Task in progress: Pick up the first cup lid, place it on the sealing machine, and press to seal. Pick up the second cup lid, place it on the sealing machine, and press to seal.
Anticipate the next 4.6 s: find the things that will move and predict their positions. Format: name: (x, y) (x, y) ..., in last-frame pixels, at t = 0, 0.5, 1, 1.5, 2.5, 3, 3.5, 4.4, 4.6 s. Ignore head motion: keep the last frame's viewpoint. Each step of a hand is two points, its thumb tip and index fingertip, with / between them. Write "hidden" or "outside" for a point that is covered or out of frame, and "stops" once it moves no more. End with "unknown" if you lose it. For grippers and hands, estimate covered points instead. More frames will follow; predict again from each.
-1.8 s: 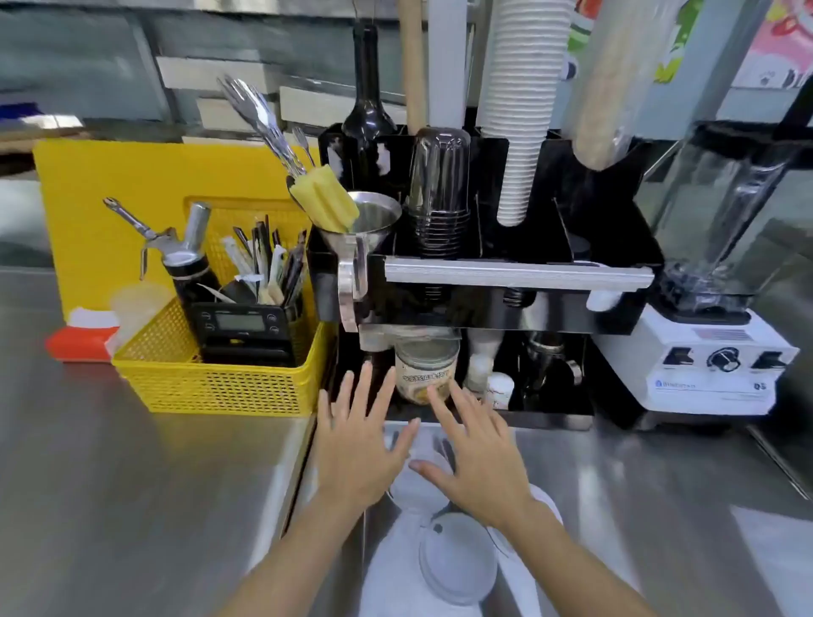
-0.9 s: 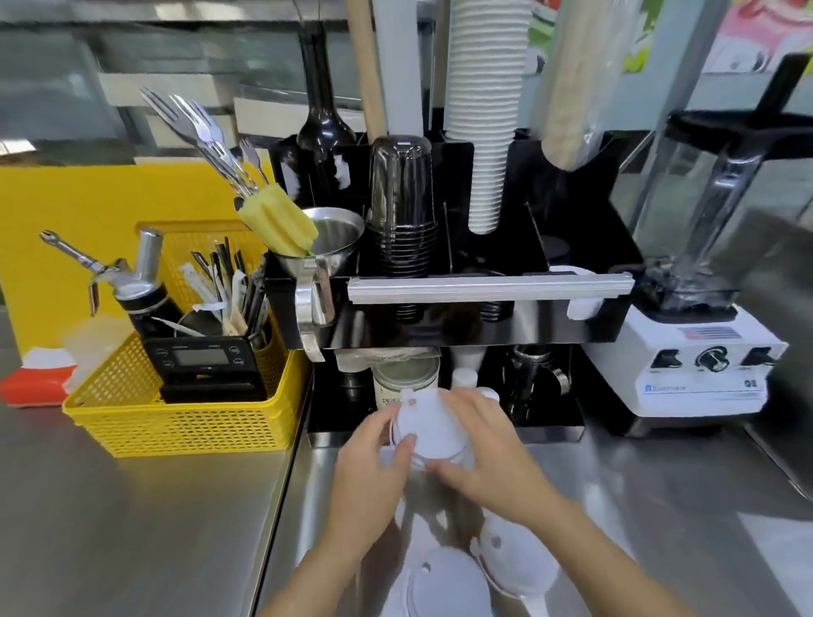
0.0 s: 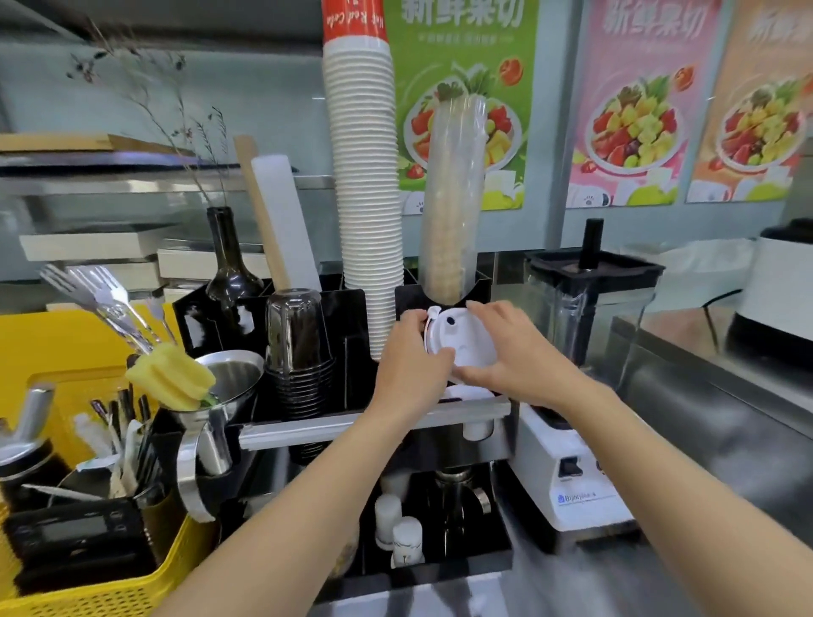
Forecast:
white plastic cup lid: (459, 341) (460, 373) (462, 391) (466, 395) (466, 395) (466, 395) hidden hidden hidden
white plastic cup lid: hidden hidden hidden hidden outside (456, 579) (474, 363) (461, 385) (463, 385)
left hand: (449, 345)/(442, 313) (450, 369)/(451, 353) (447, 385)/(450, 397) (455, 376)/(455, 342) outside (440, 598)/(436, 535) (450, 368)/(459, 339) (446, 381)/(450, 395) (453, 379)/(433, 407)
right hand: (446, 367)/(463, 298) (457, 390)/(468, 368) (474, 389)/(460, 390) (462, 367)/(465, 317) outside outside/(459, 541) (459, 378)/(461, 324) (455, 395)/(447, 378) (462, 390)/(455, 387)

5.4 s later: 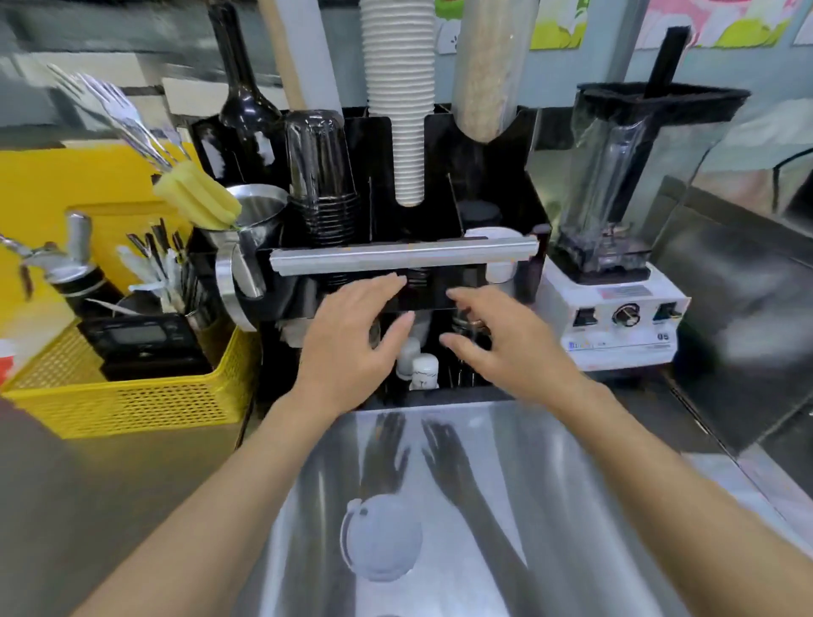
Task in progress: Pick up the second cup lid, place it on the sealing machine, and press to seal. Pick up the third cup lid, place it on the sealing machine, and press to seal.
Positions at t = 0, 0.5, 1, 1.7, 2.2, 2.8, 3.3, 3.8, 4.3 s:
white plastic cup lid: (382, 537) (369, 547) (395, 437) (496, 164) (492, 213) (490, 226) (490, 228) stops
left hand: (410, 315)/(406, 278) (374, 545)/(365, 494) (400, 468)/(386, 404) (486, 197)/(478, 145) (477, 216)/(477, 220) (472, 218)/(458, 235) (476, 221)/(460, 238) (430, 247)/(418, 212) (382, 577)/(366, 494)
right hand: (441, 335)/(447, 294) (371, 573)/(378, 498) (388, 472)/(395, 394) (486, 213)/(489, 150) (507, 241)/(482, 212) (513, 241)/(470, 224) (517, 240)/(466, 216) (481, 240)/(479, 171) outside/(372, 519)

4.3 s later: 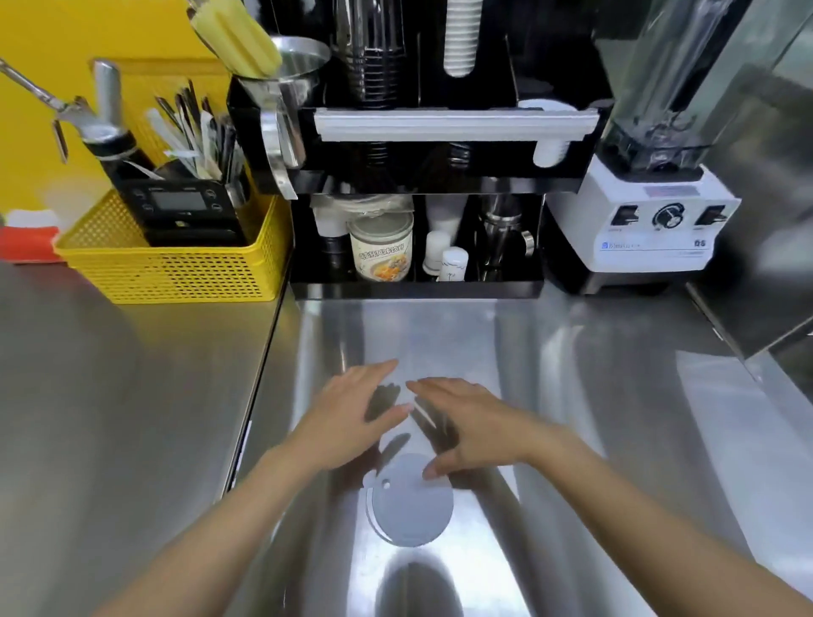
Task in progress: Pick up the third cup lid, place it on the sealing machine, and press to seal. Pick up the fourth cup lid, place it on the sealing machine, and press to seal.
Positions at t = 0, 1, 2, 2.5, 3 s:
white plastic cup lid: (409, 499) (490, 202) (565, 52) stops
left hand: (419, 410)/(401, 356) (474, 256)/(470, 180) (535, 97)/(533, 84) (528, 93)/(520, 99) (534, 85)/(526, 100)
right hand: (417, 469)/(405, 376) (471, 266)/(485, 171) (541, 113)/(534, 80) (543, 117)/(524, 88) (559, 123)/(521, 98)

